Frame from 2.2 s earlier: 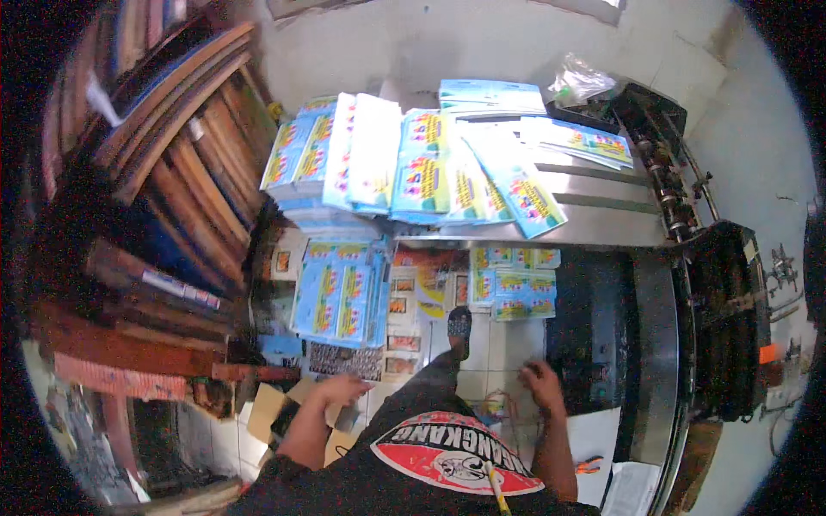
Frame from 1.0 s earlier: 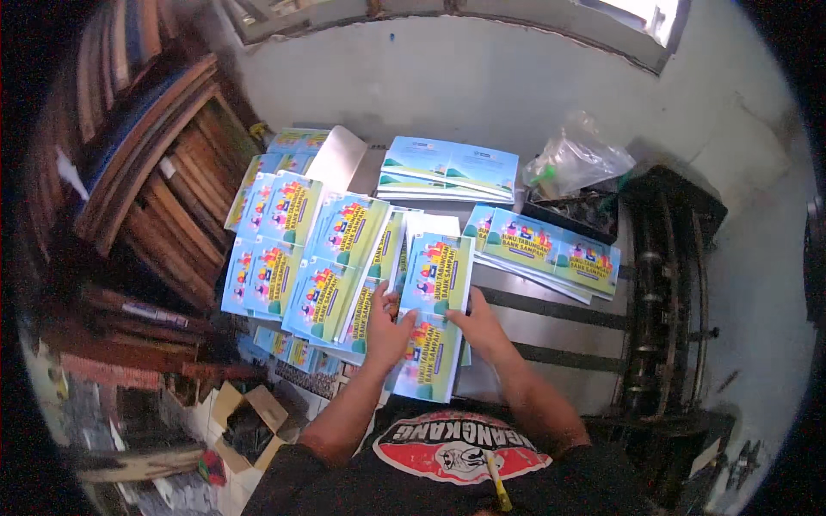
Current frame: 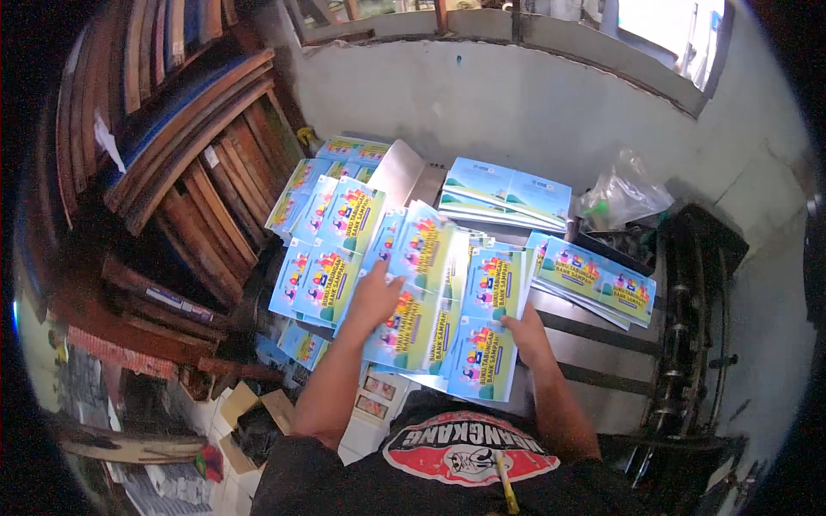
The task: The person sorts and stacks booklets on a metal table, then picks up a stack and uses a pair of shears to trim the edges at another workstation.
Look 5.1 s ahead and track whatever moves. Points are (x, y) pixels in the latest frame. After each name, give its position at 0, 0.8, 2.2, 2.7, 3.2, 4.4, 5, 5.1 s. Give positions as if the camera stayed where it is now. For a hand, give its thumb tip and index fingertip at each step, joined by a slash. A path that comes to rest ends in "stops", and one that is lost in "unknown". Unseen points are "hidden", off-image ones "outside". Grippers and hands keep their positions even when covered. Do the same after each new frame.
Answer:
small bundle of blue booklets: (413, 290) (443, 291) hidden hidden hidden hidden hidden hidden
thin bundle of blue booklets: (338, 252) (338, 252) (338, 252) (349, 261) (429, 240) hidden hidden hidden
small bundle of blue booklets: hidden hidden hidden hidden (333, 253) (350, 239) (419, 251) (443, 269)
left hand: (402, 279)/(387, 269) (436, 278)/(423, 270) (457, 285)/(436, 259) (335, 259)/(319, 251) (396, 245)/(390, 246) (335, 227)/(333, 223) (401, 219)/(407, 229) (430, 245)/(425, 254)
right hand: (500, 318)/(505, 300) (502, 308)/(501, 298) (518, 300)/(508, 289) (504, 316)/(511, 295) (520, 298)/(512, 292) (505, 313)/(513, 294) (502, 305)/(503, 294) (504, 304)/(503, 295)

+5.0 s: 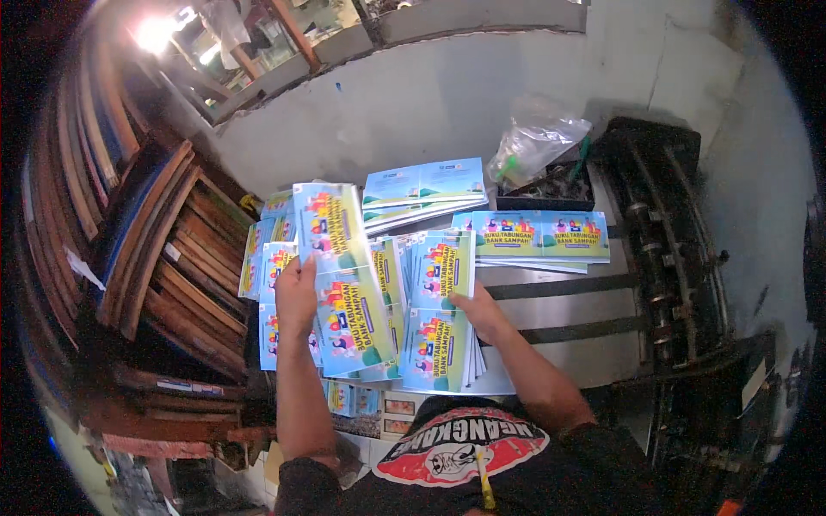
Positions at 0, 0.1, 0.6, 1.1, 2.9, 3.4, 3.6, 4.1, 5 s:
thick stack of blue booklets: (439, 310) (445, 309) (451, 307) (444, 308) (452, 323) (435, 306) (438, 303) (445, 304) (448, 306)
small bundle of blue booklets: (343, 275) (374, 283) (452, 307) hidden hidden hidden hidden hidden hidden
thin bundle of blue booklets: hidden hidden (373, 309) (384, 294) (409, 292) (426, 304) hidden hidden hidden
small bundle of blue booklets: (275, 303) (275, 303) (275, 303) (275, 303) (275, 303) (275, 303) (275, 303) (278, 303) (251, 293)
left hand: (312, 254)/(324, 260) (347, 267)/(351, 275) (431, 301)/(421, 300) (371, 285)/(367, 266) (373, 302)/(369, 284) (384, 298)/(373, 283) (413, 308)/(390, 291) (268, 294)/(256, 297) (252, 288)/(240, 289)
right hand: (449, 295)/(452, 284) (451, 294)/(451, 284) (472, 274)/(451, 283) (448, 303)/(453, 282) (459, 275)/(456, 280) (453, 277)/(458, 278) (441, 290)/(457, 281) (453, 300)/(465, 282) (448, 301)/(463, 280)

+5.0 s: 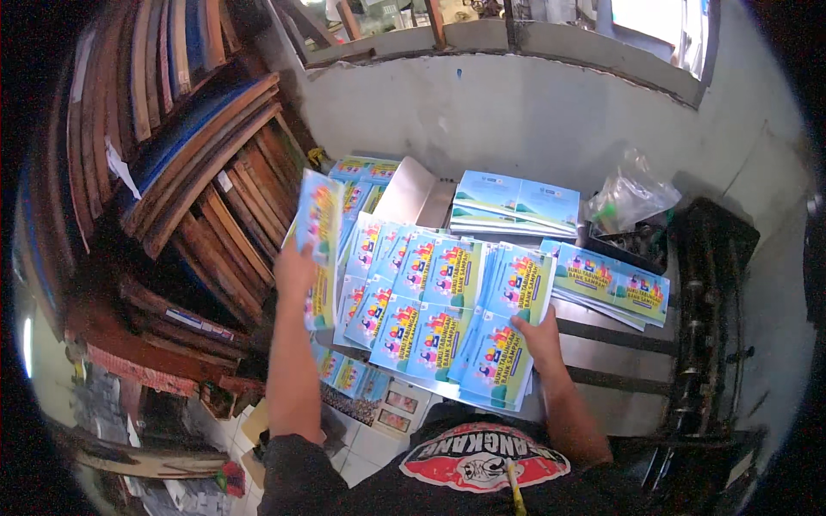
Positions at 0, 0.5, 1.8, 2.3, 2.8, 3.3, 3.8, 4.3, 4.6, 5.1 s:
thick stack of blue booklets: (511, 324) (510, 327) (517, 323) (511, 317) (512, 315) (511, 319) (510, 318) (510, 320) (507, 321) (530, 325)
small bundle of blue booklets: (319, 252) (446, 302) (467, 280) hidden hidden hidden hidden hidden hidden hidden
thin bundle of blue booklets: hidden (362, 277) (362, 277) (373, 278) (430, 258) hidden hidden hidden hidden hidden
loose pile of blue booklets: hidden hidden hidden (419, 303) (417, 303) (415, 304) (421, 307) (409, 312) (364, 301) (452, 318)
left hand: (318, 246)/(301, 242) (423, 270)/(409, 266) (467, 272)/(446, 248) (369, 273)/(350, 257) (416, 246)/(407, 238) (393, 271)/(361, 263) (421, 292)/(404, 281) (396, 307)/(393, 292) (330, 307)/(328, 290) (436, 312)/(433, 292)
right hand: (515, 319)/(532, 304) (512, 318)/(538, 299) (522, 309)/(535, 301) (518, 320)/(531, 300) (523, 316)/(535, 301) (517, 321)/(533, 303) (516, 319)/(528, 302) (516, 320)/(529, 305) (517, 321)/(530, 304) (535, 308)/(530, 303)

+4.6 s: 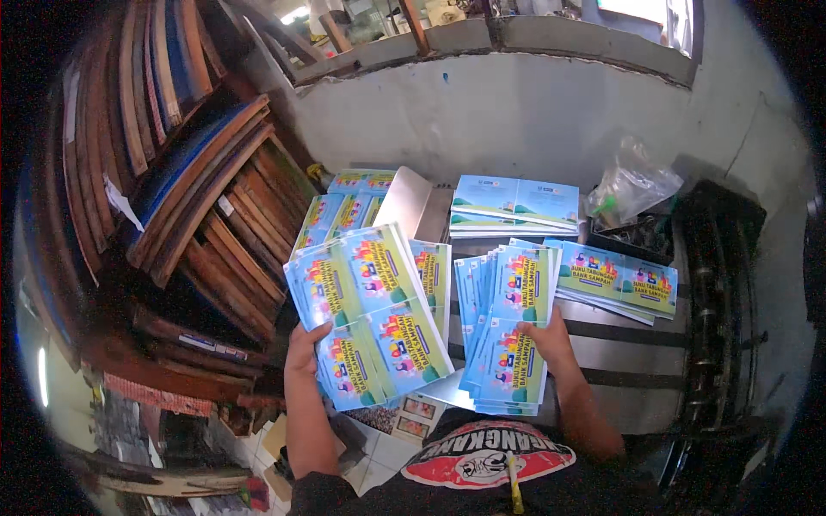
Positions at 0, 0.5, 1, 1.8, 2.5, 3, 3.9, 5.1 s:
thick stack of blue booklets: (511, 325) (534, 328) (517, 332) (515, 334) (517, 327) (515, 327) (532, 334) (539, 374)
loose pile of blue booklets: (368, 316) (456, 326) (433, 327) (428, 315) (422, 311) (425, 318) (484, 310) hidden
left hand: (334, 325)/(331, 308) (437, 323)/(434, 302) (429, 323)/(424, 303) (410, 302)/(409, 286) (512, 309)/(495, 297) (423, 305)/(373, 299) (466, 298)/(454, 285) (505, 406)/(541, 337)
right hand: (521, 325)/(534, 306) (538, 311)/(534, 305) (524, 330)/(530, 305) (520, 324)/(529, 300) (529, 328)/(531, 306) (523, 333)/(530, 306) (540, 320)/(531, 311) (641, 353)/(618, 336)

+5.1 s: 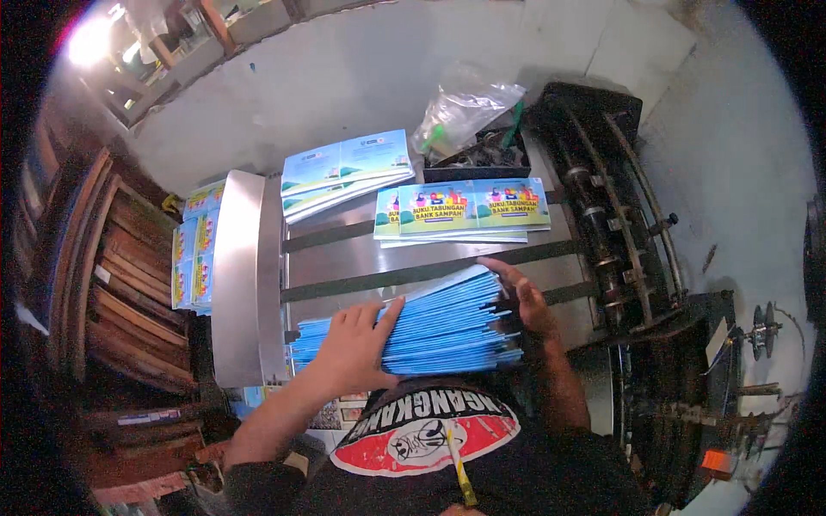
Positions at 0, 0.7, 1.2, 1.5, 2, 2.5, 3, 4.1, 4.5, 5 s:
thick stack of blue booklets: (413, 333) (404, 342) (397, 330) (398, 328) (411, 351) (412, 355) (408, 354) (400, 347) (396, 339) (395, 337)
single blue illustrated booklet: hidden hidden hidden hidden (334, 243) (330, 221) (347, 294) hidden hidden hidden
left hand: (392, 376)/(398, 295) (273, 340)/(305, 301) (306, 332)/(317, 324) (305, 327)/(318, 325) (324, 368)/(335, 346) (320, 344)/(337, 344) (319, 343)/(331, 330) (295, 331)/(323, 319) (303, 321)/(327, 313) (308, 321)/(331, 310)
right hand: (521, 277)/(493, 266) (529, 313)/(489, 278) (482, 316)/(482, 285) (453, 358)/(448, 350) (436, 241)/(433, 235) (395, 176)/(394, 173) (387, 279)/(381, 265) (475, 282)/(478, 262) (436, 329)/(433, 317) (439, 325)/(442, 316)

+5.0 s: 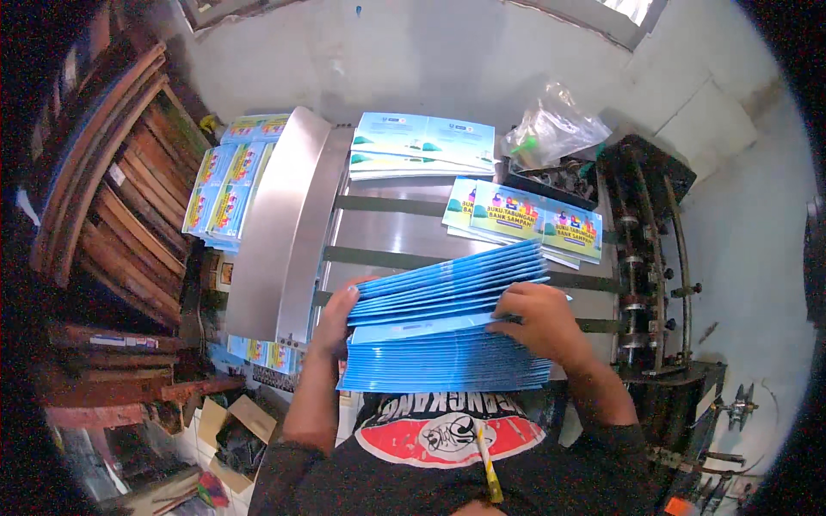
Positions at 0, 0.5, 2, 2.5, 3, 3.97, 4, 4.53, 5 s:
single blue illustrated booklet: hidden hidden (476, 306) (466, 300) (468, 300) (648, 250) (645, 230) (544, 221) (544, 221)
left hand: (353, 287)/(375, 281) (355, 286)/(377, 282) (353, 282)/(374, 277) (345, 273)/(366, 272) (342, 271)/(363, 271) (362, 302)/(363, 285) (361, 303)/(365, 286) (318, 271)/(338, 267) (318, 297)/(357, 273)
right hand: (496, 323)/(501, 315) (487, 326)/(492, 317) (565, 288)/(567, 277) (534, 287)/(536, 282) (536, 298)/(530, 293) (692, 276)/(685, 276) (696, 274)/(690, 273) (547, 278)/(519, 281) (566, 321)/(537, 292)

